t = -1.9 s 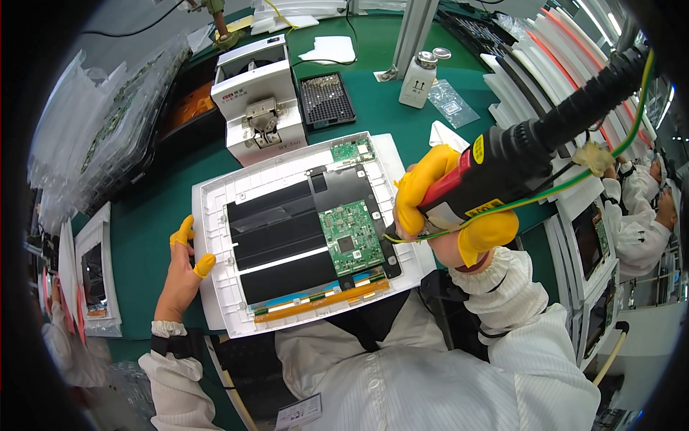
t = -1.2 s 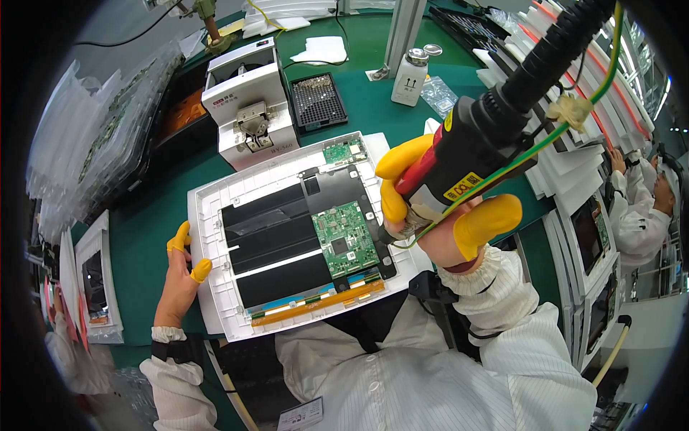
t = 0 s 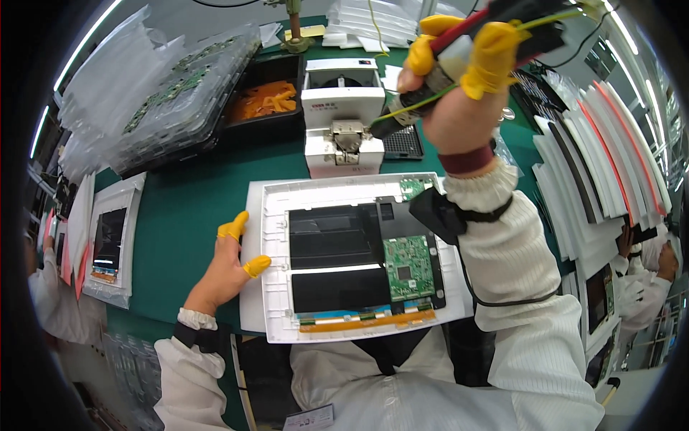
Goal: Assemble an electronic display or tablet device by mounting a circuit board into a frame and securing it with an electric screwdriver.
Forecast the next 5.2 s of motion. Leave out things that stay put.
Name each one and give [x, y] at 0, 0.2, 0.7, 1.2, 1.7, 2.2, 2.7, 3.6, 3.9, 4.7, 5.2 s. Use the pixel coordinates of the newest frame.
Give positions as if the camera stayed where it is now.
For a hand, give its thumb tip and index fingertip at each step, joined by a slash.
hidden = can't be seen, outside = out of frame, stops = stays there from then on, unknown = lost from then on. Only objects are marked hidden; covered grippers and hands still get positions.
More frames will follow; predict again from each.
black and red electric screwdriver: [468, 52] [408, 36] [374, 48] [416, 50] [385, 44] [355, 47] [433, 71] [537, 240] [542, 234] [541, 233] [545, 238]
left hand: [269, 262]/[243, 219] [269, 268]/[242, 223] [268, 268]/[242, 222] [267, 265]/[239, 222] [268, 266]/[239, 224] [267, 268]/[238, 222] [265, 265]/[240, 219] [248, 250]/[234, 212] [251, 251]/[238, 213] stops
right hand: [506, 51]/[420, 25] [415, 34]/[363, 36] [346, 69]/[327, 64] [425, 48]/[366, 55] [358, 64]/[341, 57] [321, 62]/[316, 65] [456, 69]/[374, 82] [529, 281]/[503, 255] [536, 279]/[505, 252] [528, 274]/[505, 255] [538, 280]/[508, 257]

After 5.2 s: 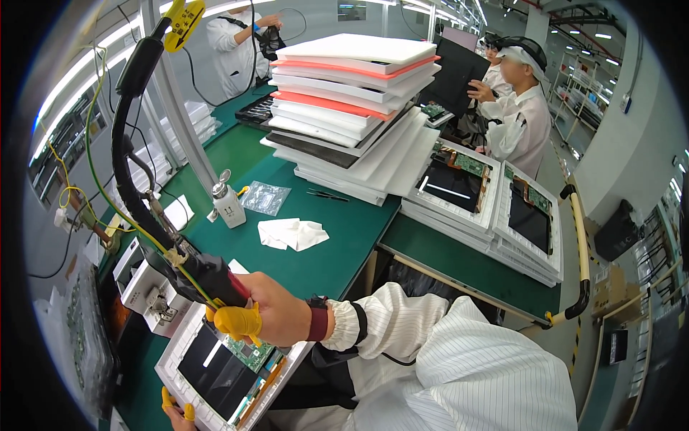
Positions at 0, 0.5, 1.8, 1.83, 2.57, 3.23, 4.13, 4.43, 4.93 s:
black and red electric screwdriver: [217, 286] [217, 283] [223, 287] [223, 288] [267, 271] [241, 295] [241, 314] stops
left hand: [190, 405]/[167, 390] [189, 406]/[167, 389] [190, 405]/[167, 389] [190, 405]/[167, 389] [195, 401]/[177, 396] [194, 404]/[175, 399] [195, 404]/[177, 401] [195, 404]/[177, 401] [196, 405]/[168, 392]
right hand: [214, 324]/[214, 317] [215, 323]/[214, 313] [219, 323]/[215, 315] [219, 323]/[215, 315] [304, 271]/[241, 288] [241, 325]/[228, 314] [242, 346]/[229, 330] [235, 351]/[229, 330] [240, 341]/[232, 330]

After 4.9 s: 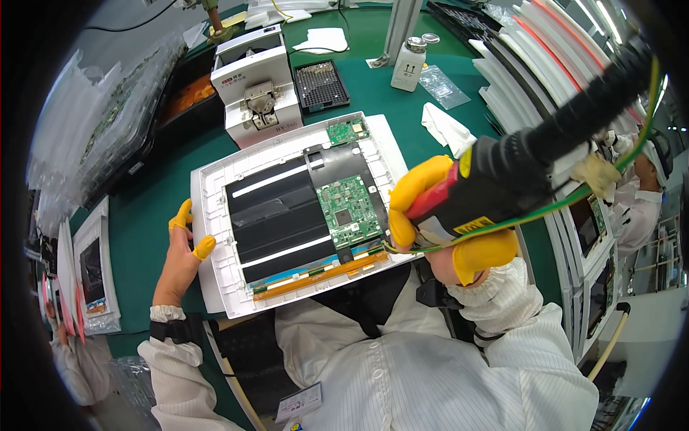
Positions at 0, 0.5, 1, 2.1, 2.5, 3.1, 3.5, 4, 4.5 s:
black and red electric screwdriver: [476, 194] [466, 176] [483, 203] [458, 143] [507, 127] [497, 125] [490, 121] [469, 117] [511, 110]
left hand: [213, 238]/[188, 206] [214, 237]/[188, 204] [215, 238]/[187, 210] [205, 236]/[189, 201] stops
right hand: [488, 226]/[396, 190] [537, 227]/[397, 175] [482, 217]/[405, 197] [459, 198]/[421, 162] [518, 166]/[467, 136] [497, 173]/[472, 147] [492, 171]/[460, 139] [450, 163]/[428, 136] [487, 145]/[468, 117]

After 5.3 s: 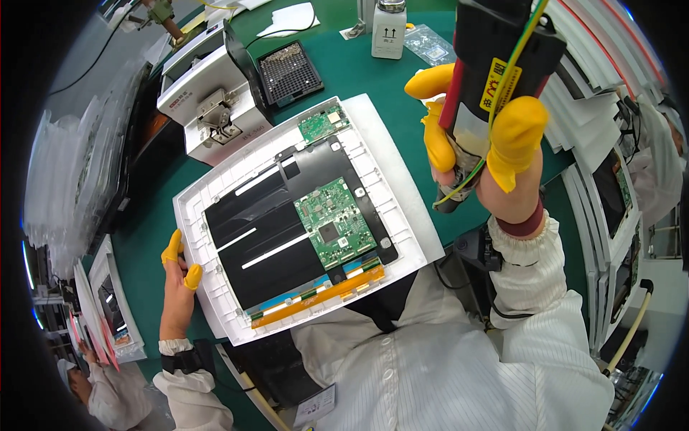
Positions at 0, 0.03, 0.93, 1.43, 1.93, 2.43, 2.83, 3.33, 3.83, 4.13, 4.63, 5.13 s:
black and red electric screwdriver: [487, 81] [487, 82] [495, 196] [496, 216] [503, 227] [498, 248] [495, 264] [552, 133] outside [169, 12] [146, 28] [134, 43]
left hand: [197, 266]/[178, 239] [198, 266]/[178, 239] [201, 258]/[186, 241] [200, 258]/[190, 256] [202, 258]/[191, 258] [202, 258]/[190, 259] [203, 260]/[189, 250] [201, 261]/[183, 239] [212, 265]/[183, 235] stops
right hand: [537, 123]/[422, 90] [531, 123]/[422, 91] [598, 245]/[416, 151] [596, 263]/[399, 190] [586, 268]/[405, 202] [496, 294]/[408, 228] [519, 307]/[384, 210] [669, 285]/[385, 58] outside/[143, 1] [159, 23]/[147, 42] [122, 77]/[134, 67] [113, 73]/[127, 75]

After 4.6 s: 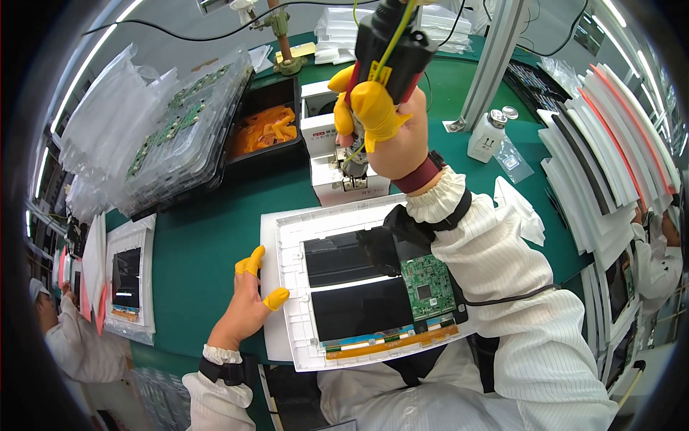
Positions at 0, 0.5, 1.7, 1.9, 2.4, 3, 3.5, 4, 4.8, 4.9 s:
black and red electric screwdriver: [382, 67] [347, 64] [571, 307] [576, 308] [589, 299] [532, 304] [514, 305] [515, 311] [514, 307] [515, 305]
long narrow circuit strip with orange tape: [393, 344] [393, 344] [393, 344] [393, 344] [395, 330] [386, 330] stops
left hand: [290, 295]/[260, 252] [287, 293]/[259, 251] [292, 285]/[256, 250] [382, 344]/[388, 295] [404, 338]/[404, 322] [401, 327]/[409, 306] stops
right hand: [354, 96]/[336, 85] [323, 77]/[319, 86] [589, 334]/[512, 299] [590, 332]/[521, 298] [615, 332]/[531, 276] [538, 307]/[485, 273] [535, 313]/[455, 282] [537, 348]/[457, 288] [520, 311]/[465, 289] [516, 300]/[462, 285]

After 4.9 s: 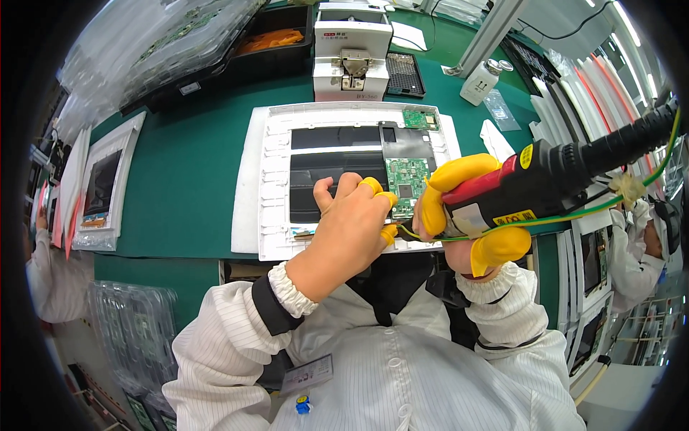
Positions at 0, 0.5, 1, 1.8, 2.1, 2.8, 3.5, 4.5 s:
black and red electric screwdriver: [504, 194] [506, 197] [502, 180] [504, 174] [502, 181] [584, 163] [512, 54] [507, 60]
left hand: [376, 231]/[388, 205] [379, 230]/[386, 207] [376, 230]/[387, 205] [378, 231]/[387, 204] [381, 229]/[386, 207] [388, 231]/[389, 203] [304, 241]/[300, 204] [347, 247]/[346, 214]
right hand: [504, 191]/[451, 165] [532, 207]/[445, 166] [530, 205]/[456, 154] [558, 228]/[458, 142] [556, 240]/[455, 152] [628, 203]/[542, 110] [490, 53]/[491, 50] [474, 70]/[501, 64]

